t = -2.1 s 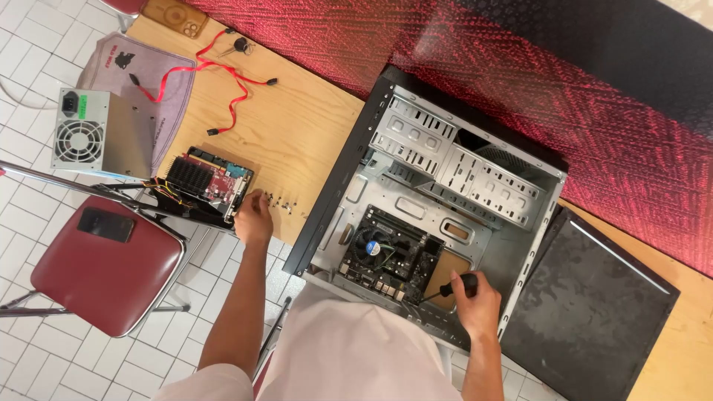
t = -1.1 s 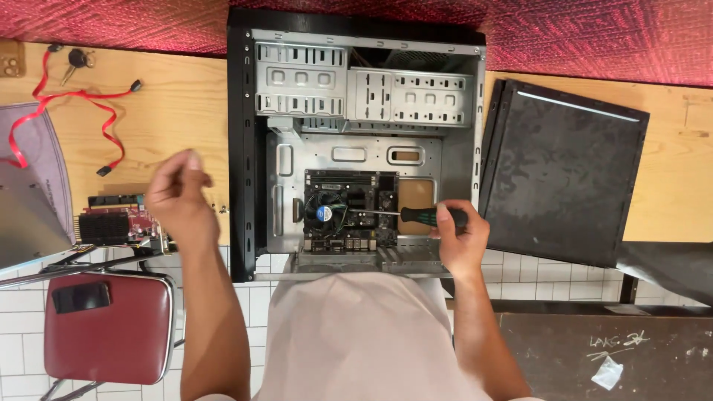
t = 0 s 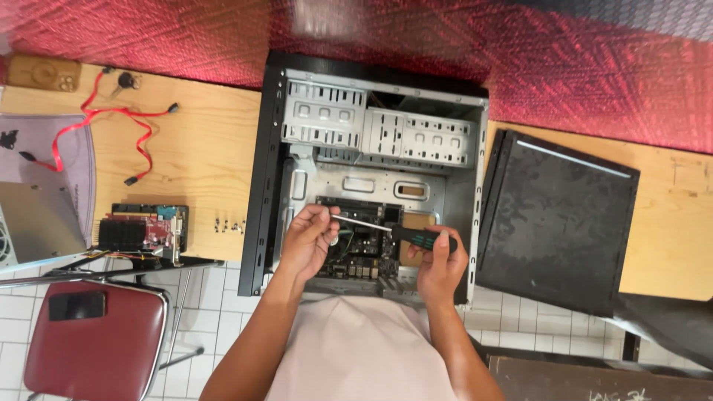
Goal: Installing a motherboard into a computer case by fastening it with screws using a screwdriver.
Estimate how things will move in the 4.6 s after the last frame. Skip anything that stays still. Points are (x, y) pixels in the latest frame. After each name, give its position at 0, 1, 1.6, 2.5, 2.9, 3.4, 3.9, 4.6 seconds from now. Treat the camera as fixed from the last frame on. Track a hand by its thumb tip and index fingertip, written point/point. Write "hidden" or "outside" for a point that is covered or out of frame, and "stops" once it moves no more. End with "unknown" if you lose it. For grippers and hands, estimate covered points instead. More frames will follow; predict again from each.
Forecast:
screwdriver with black and green handle: (401, 233) (400, 222) (405, 230) (340, 276) (339, 276) (335, 277) stops
small metal screw: (332, 216) (334, 205) (351, 214) hidden hidden hidden hidden hidden
left hand: (326, 212)/(328, 212) (326, 203)/(331, 198) (314, 200)/(310, 186) (325, 223)/(326, 208) (326, 223)/(325, 208) (329, 224)/(328, 209) (292, 201)/(299, 187) (267, 197)/(275, 187)
right hand: (446, 234)/(425, 231) (437, 224)/(423, 222) (437, 231)/(434, 227) (332, 283)/(329, 267) (331, 283)/(327, 270) (327, 285)/(326, 270) (330, 284)/(329, 269) (320, 281)/(345, 280)

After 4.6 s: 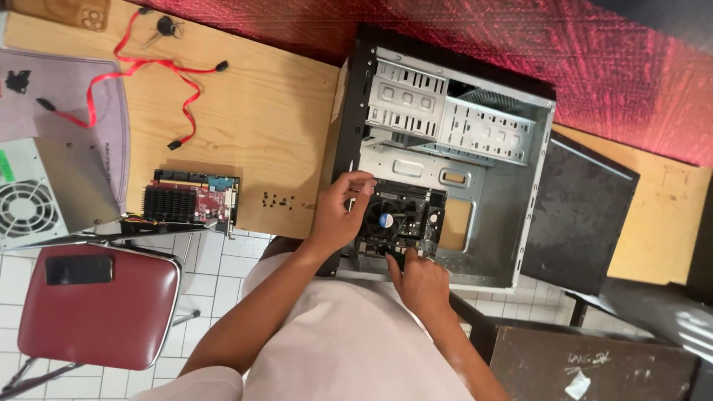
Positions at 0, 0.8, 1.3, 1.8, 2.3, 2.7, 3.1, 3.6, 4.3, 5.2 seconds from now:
screwdriver with black and green handle: (398, 258) (372, 249) hidden hidden hidden hidden hidden hidden hidden hidden
left hand: (366, 185)/(371, 175) (409, 219)/(401, 213) (409, 220)/(406, 203) (418, 220)/(413, 206) (413, 217)/(403, 201) (411, 211)/(400, 191) (412, 213)/(399, 199) stops
right hand: (388, 264)/(407, 264) (368, 264)/(382, 254) (351, 257)/(367, 232) unknown

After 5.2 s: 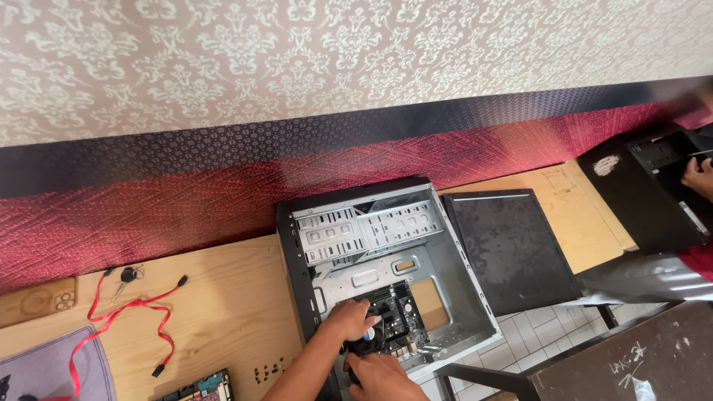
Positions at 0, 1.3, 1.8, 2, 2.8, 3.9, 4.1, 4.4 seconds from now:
right hand: (356, 384)/(356, 371) (347, 387)/(356, 377) (346, 368)/(356, 361) (342, 377)/(348, 358) (350, 377)/(354, 363) (365, 390)/(352, 360) (363, 382)/(355, 356) (354, 366)/(354, 363)

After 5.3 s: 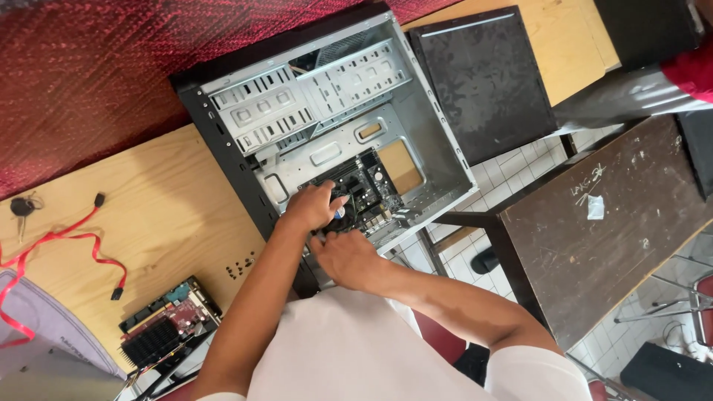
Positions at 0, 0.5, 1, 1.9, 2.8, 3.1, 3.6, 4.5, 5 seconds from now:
left hand: (343, 199)/(330, 190) (344, 199)/(330, 188) (344, 199)/(330, 187) (345, 200)/(330, 189) (348, 179)/(334, 136) (348, 179)/(336, 146) (346, 183)/(341, 172) (342, 185)/(333, 171) (318, 159)/(318, 158)
right hand: (328, 255)/(324, 250) (334, 252)/(332, 246) (332, 257)/(329, 247) (331, 249)/(330, 247) (348, 255)/(336, 247) (350, 256)/(337, 247) (345, 258)/(338, 249) (334, 250)/(314, 231) (338, 258)/(316, 234)

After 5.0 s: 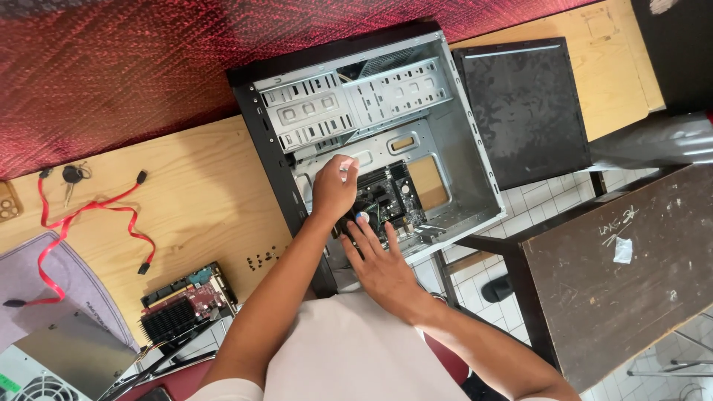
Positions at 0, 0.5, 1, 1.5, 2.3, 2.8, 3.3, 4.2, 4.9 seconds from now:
left hand: (355, 165)/(353, 164) (356, 166)/(353, 163) (354, 166)/(353, 162) (359, 169)/(356, 165) (362, 170)/(357, 165) (363, 171)/(357, 167) (373, 200)/(368, 190) (366, 207)/(359, 199) (250, 200)/(250, 192)
right hand: (360, 265)/(343, 238) (359, 267)/(340, 233) (360, 264)/(350, 243) (375, 262)/(374, 253) (386, 263)/(384, 254) (371, 266)/(375, 267) (372, 261)/(377, 263) (363, 265)/(365, 266) (357, 264)/(375, 259)

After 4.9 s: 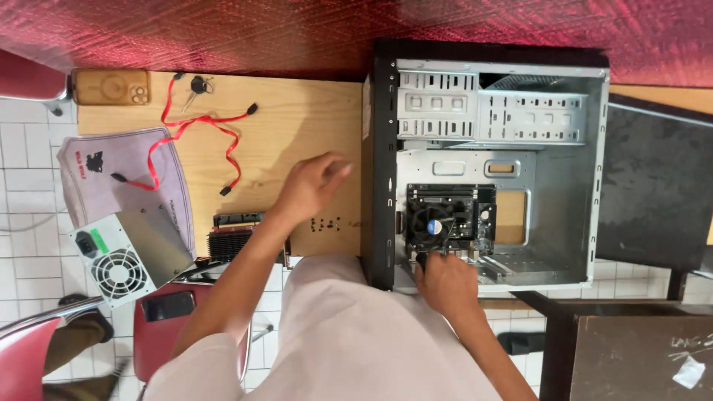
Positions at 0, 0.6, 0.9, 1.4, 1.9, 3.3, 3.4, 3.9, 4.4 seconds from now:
left hand: (350, 170)/(351, 161) (313, 218)/(311, 215) (307, 220)/(309, 221) (304, 215)/(306, 216) (305, 219)/(308, 221) (326, 231)/(326, 226) (325, 229)/(326, 227) (317, 208)/(320, 206) (295, 187)/(295, 175)

